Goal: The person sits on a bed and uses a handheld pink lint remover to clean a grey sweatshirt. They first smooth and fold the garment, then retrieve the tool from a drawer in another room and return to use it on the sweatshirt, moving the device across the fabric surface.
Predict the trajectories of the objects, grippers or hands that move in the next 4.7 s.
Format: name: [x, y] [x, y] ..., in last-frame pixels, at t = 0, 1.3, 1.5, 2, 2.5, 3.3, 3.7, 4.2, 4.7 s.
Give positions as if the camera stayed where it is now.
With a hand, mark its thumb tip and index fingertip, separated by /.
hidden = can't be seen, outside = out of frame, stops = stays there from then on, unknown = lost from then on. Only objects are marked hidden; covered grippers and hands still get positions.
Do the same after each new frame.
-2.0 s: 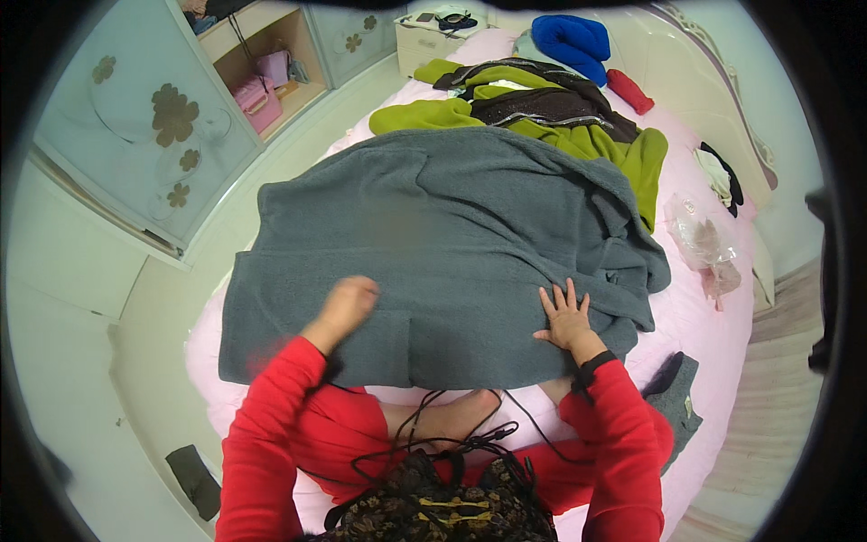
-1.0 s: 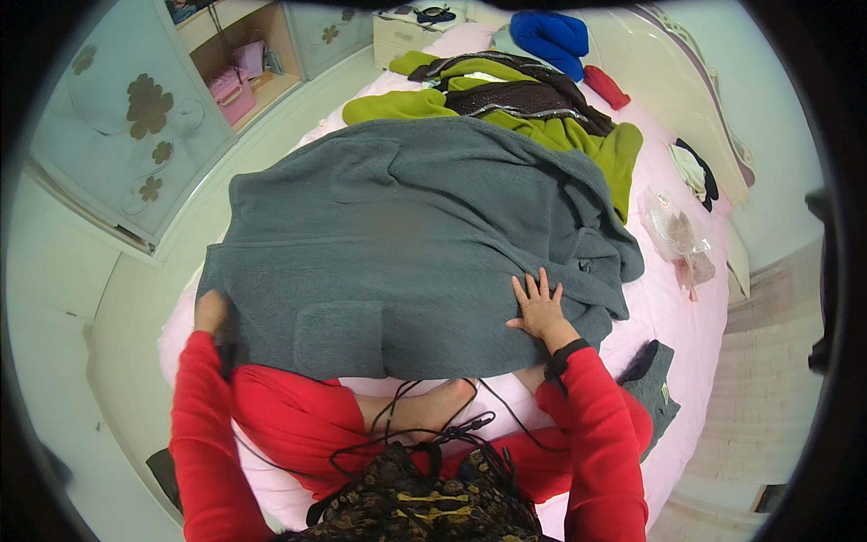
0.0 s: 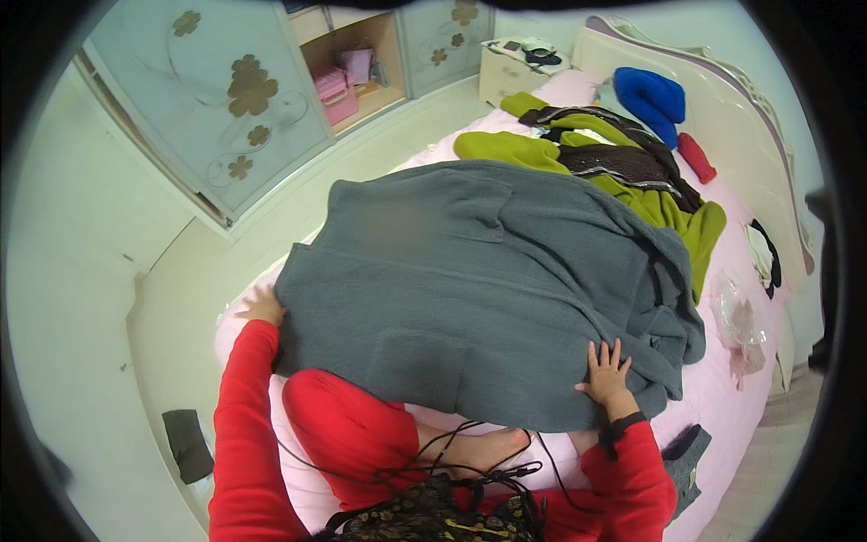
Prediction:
grey fleece garment: [488, 291] [507, 289] [512, 284] [486, 289] [498, 285] [491, 291] [484, 296] [465, 267] [466, 285]
left hand: [286, 311]/[267, 285] [356, 368]/[372, 350] [363, 390]/[382, 371] [229, 336]/[227, 338] [289, 275]/[285, 272] [339, 183]/[335, 187] [362, 217]/[362, 213] [289, 120]/[293, 117] [338, 211]/[337, 200]

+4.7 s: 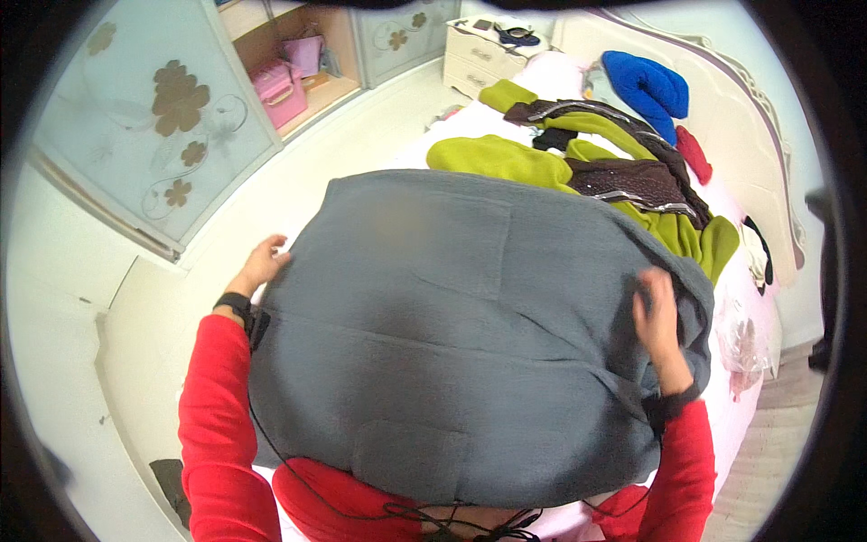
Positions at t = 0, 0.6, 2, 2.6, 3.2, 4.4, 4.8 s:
grey fleece garment: [454, 339] [470, 338] [500, 335] [483, 317] [527, 274] stops
left hand: [287, 255]/[284, 239] [242, 319]/[240, 310] [257, 297]/[239, 287] [249, 487]/[239, 467] outside [283, 448]/[261, 429] outside/[339, 540]
right hand: [641, 301]/[644, 277] [617, 429]/[628, 409] [635, 369]/[651, 353] [626, 470]/[634, 440] [551, 498]/[549, 449] [649, 454]/[651, 410] [548, 442]/[546, 415]

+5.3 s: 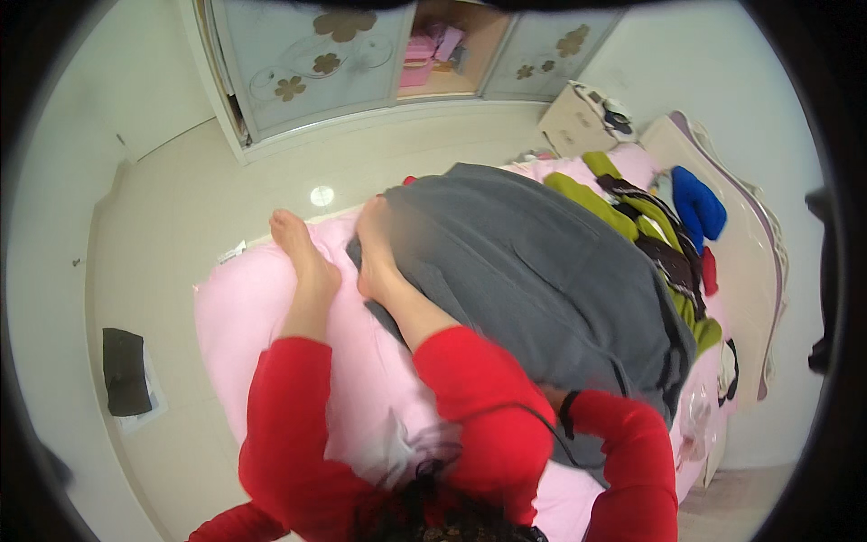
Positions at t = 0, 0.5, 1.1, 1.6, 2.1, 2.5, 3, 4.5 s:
left hand: [330, 319]/[294, 290] [320, 268]/[283, 231] [263, 315]/[253, 289] [236, 341]/[236, 332] [385, 326]/[387, 327] [317, 279]/[330, 278] [257, 270]/[280, 260] [419, 48]/[429, 60]
right hand: [423, 332]/[432, 297] [382, 197]/[376, 211] [437, 151]/[430, 155] [473, 357]/[472, 351] [406, 327]/[404, 316] [376, 332]/[353, 284] [348, 274]/[324, 253] [479, 52]/[498, 75]

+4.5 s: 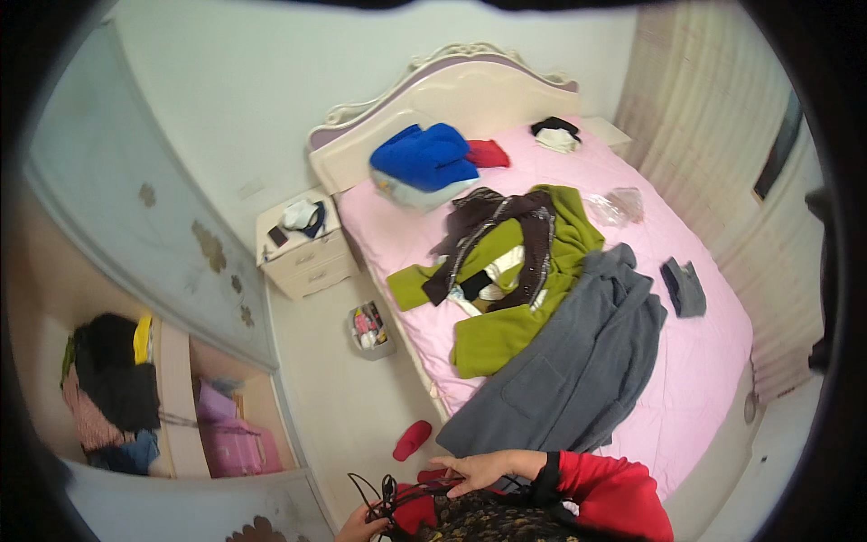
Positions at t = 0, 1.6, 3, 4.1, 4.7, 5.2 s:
left hand: [387, 520]/[385, 505] [430, 479]/[437, 474] outside unknown
right hand: [448, 496]/[429, 462] [451, 536]/[478, 519] unknown

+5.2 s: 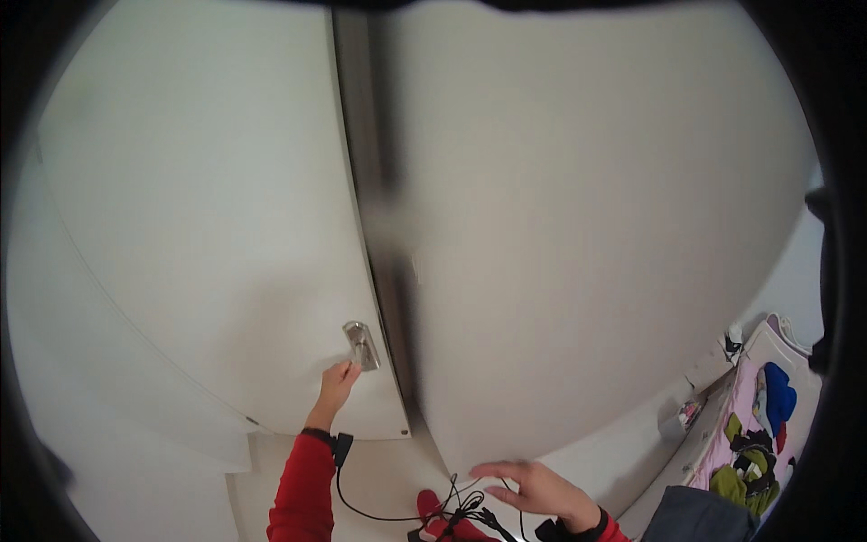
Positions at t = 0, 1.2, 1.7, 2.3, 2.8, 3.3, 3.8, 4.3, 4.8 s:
white door with metal handle: [217, 230] [152, 191] [152, 191] hidden hidden hidden hidden hidden hidden
left hand: [361, 367]/[347, 376] [293, 360]/[288, 360] [276, 286]/[277, 290] [273, 210]/[276, 214] [280, 190]/[283, 195] [301, 164]/[306, 168] [311, 153]/[313, 158] [310, 149]/[312, 153] [285, 167]/[285, 168]
right hand: [489, 489]/[477, 472] [309, 260]/[297, 255] [301, 198]/[296, 195] [321, 154]/[321, 151] [348, 120]/[351, 115] [370, 97]/[374, 94] [390, 106]/[395, 101] [359, 135]/[368, 139] [337, 131]/[342, 133]

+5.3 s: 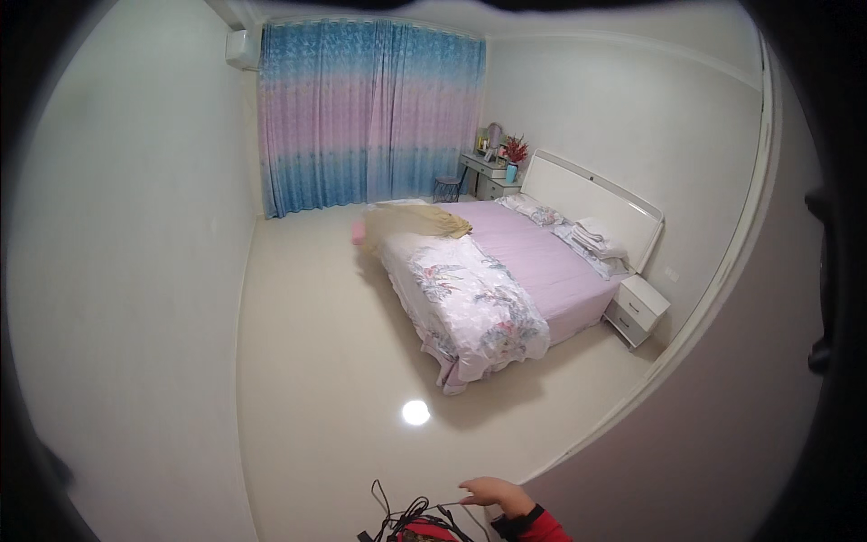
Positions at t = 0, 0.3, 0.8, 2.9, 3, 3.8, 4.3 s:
left hand: [281, 538]/[283, 537] [277, 444]/[279, 446] [262, 398]/[259, 401] [307, 194]/[304, 195] [311, 191]/[308, 192] [393, 165]/[393, 166] [442, 166]/[441, 167]
right hand: [457, 504]/[458, 489] [436, 421]/[444, 414] [351, 298]/[355, 297] [362, 175]/[367, 178] [363, 174]/[368, 177] [413, 158]/[415, 160] [434, 162]/[435, 165]

